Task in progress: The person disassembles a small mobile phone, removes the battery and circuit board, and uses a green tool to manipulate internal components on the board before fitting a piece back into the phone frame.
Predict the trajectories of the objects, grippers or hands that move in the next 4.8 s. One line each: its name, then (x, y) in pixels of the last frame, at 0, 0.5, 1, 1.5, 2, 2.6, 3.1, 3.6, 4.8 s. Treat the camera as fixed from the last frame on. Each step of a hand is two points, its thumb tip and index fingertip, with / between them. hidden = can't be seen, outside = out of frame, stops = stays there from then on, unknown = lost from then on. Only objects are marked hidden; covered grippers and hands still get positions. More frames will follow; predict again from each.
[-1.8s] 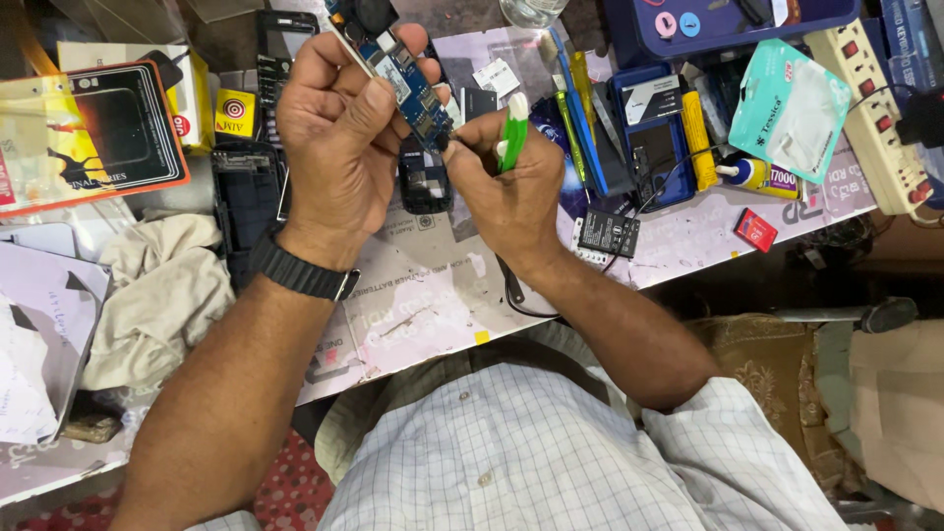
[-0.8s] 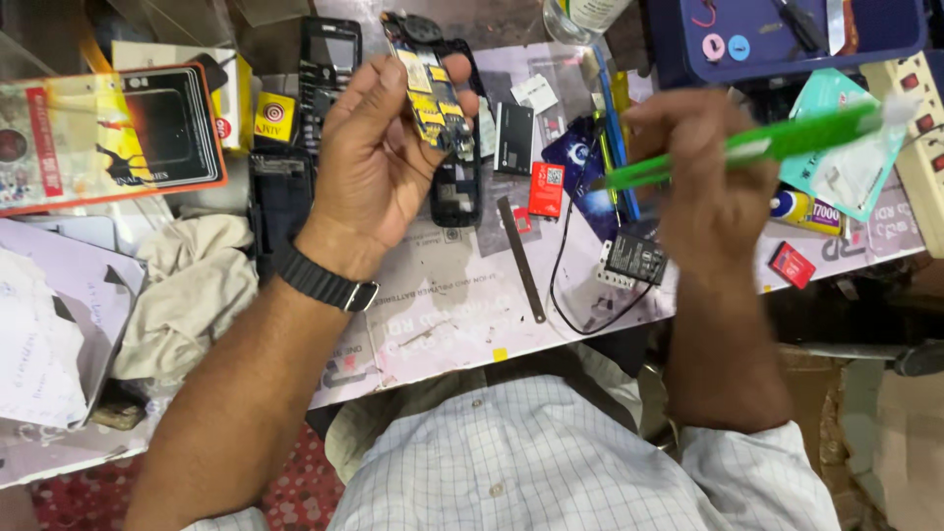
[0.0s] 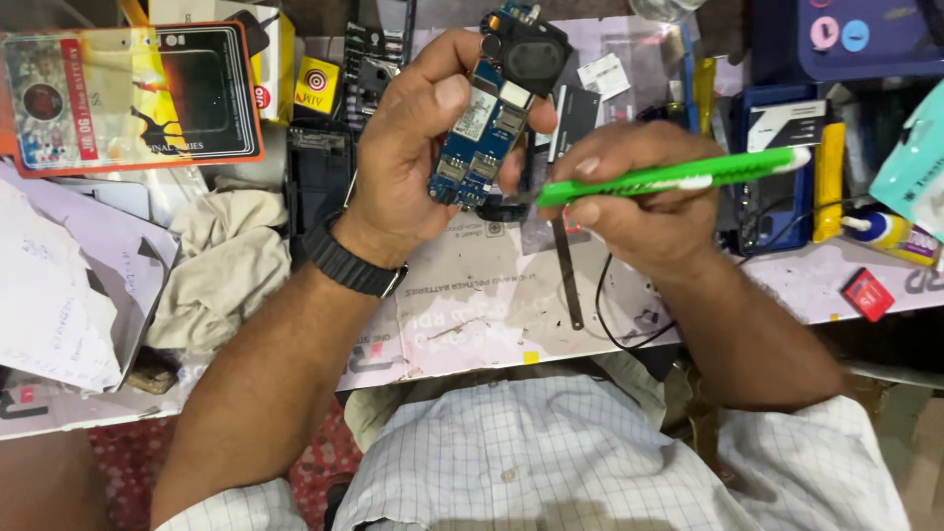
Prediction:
blue phone circuit board: (494, 109) (507, 131) (513, 136) (513, 134) (503, 136) (502, 137) (503, 134) (505, 130) (503, 126)
green utility knife: (667, 178) (655, 195) (637, 218) (624, 225) (623, 249) (611, 243) (608, 238) (611, 236) (611, 230)
left hand: (449, 83)/(504, 85) (468, 134)/(508, 122) (475, 139)/(510, 130) (474, 133)/(510, 124) (460, 126)/(501, 130) (469, 125)/(510, 126) (469, 122)/(506, 129) (472, 116)/(507, 125) (476, 112)/(508, 113)
right hand: (578, 210)/(591, 176) (566, 212)/(577, 185) (545, 218)/(559, 193) (531, 220)/(542, 193) (526, 237)/(542, 209) (517, 219)/(534, 200) (519, 223)/(534, 197) stops

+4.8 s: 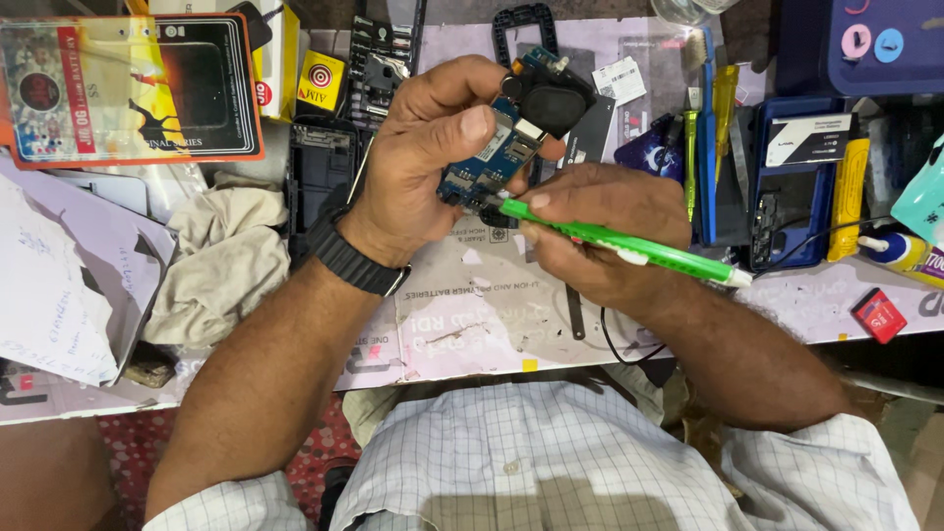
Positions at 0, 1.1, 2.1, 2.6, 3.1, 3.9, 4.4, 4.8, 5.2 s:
blue phone circuit board: (509, 130) (511, 127) (512, 123) (507, 123) (506, 121) (509, 123) (509, 118) (507, 116) (505, 108)
green utility knife: (619, 242) (619, 232) (624, 225) (622, 226) (626, 224) (620, 226) (621, 222) stops
left hand: (480, 115)/(514, 115) (478, 111)/(514, 109) (480, 106)/(514, 107) (481, 103)/(512, 102) (480, 104)/(513, 105) (481, 104)/(516, 104) (483, 103)/(516, 105) (485, 98)/(517, 100) (481, 91)/(516, 85)
right hand: (530, 228)/(537, 201) (529, 223)/(533, 197) (535, 217)/(541, 191) (536, 213)/(539, 190) stops

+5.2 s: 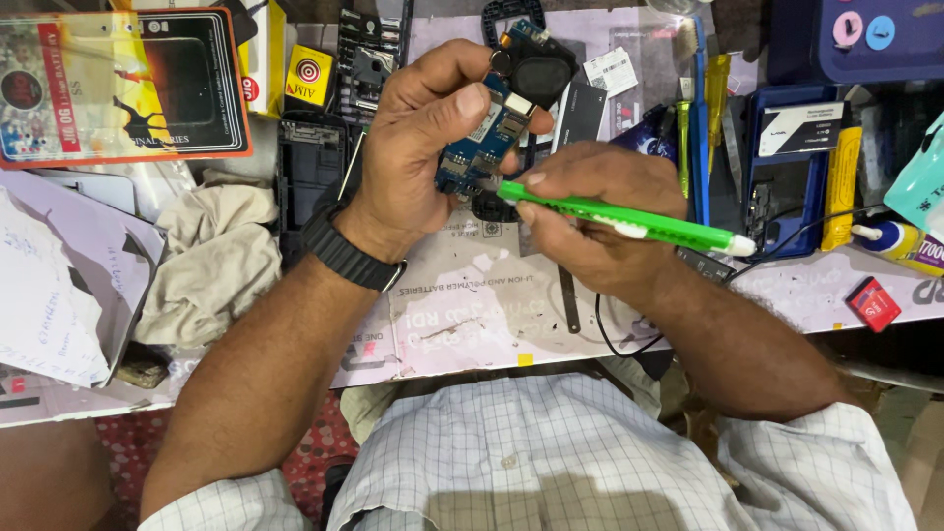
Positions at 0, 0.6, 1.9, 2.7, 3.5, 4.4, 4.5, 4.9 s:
left hand: (475, 90)/(510, 84) (479, 96)/(510, 99) stops

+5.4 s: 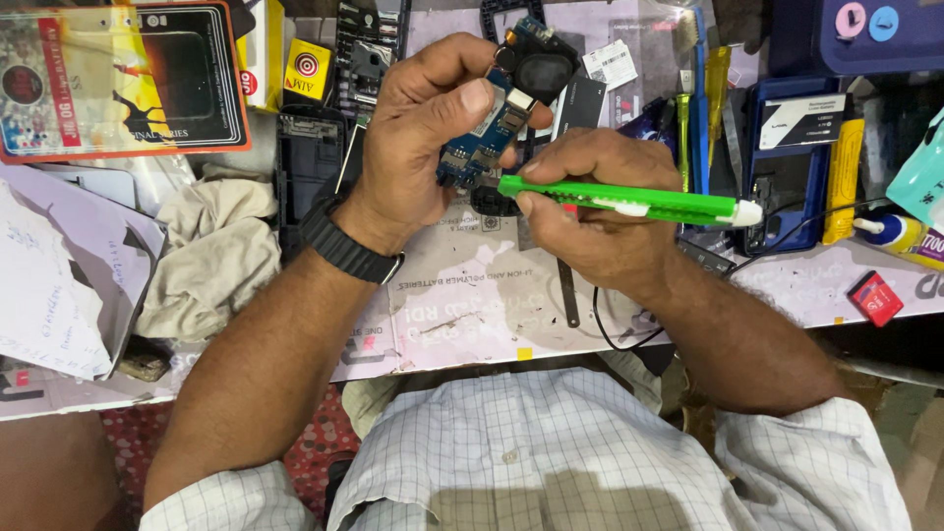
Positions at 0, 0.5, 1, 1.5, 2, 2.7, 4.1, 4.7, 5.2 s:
green utility knife: (624, 199) (631, 200) (623, 199) (624, 203) (623, 199) (624, 202) (620, 221) (613, 224) (614, 226)
left hand: (481, 87)/(512, 91) (484, 89)/(516, 98) (470, 69)/(507, 68) (477, 78)/(513, 82) (481, 79)/(515, 80) (488, 83)/(515, 85) (473, 74)/(510, 78) stops
right hand: (524, 195)/(542, 172) (529, 195)/(546, 172) (526, 194)/(542, 168) (523, 195)/(541, 172) (524, 194)/(542, 171) (524, 195)/(542, 172) (526, 198)/(518, 175) stops

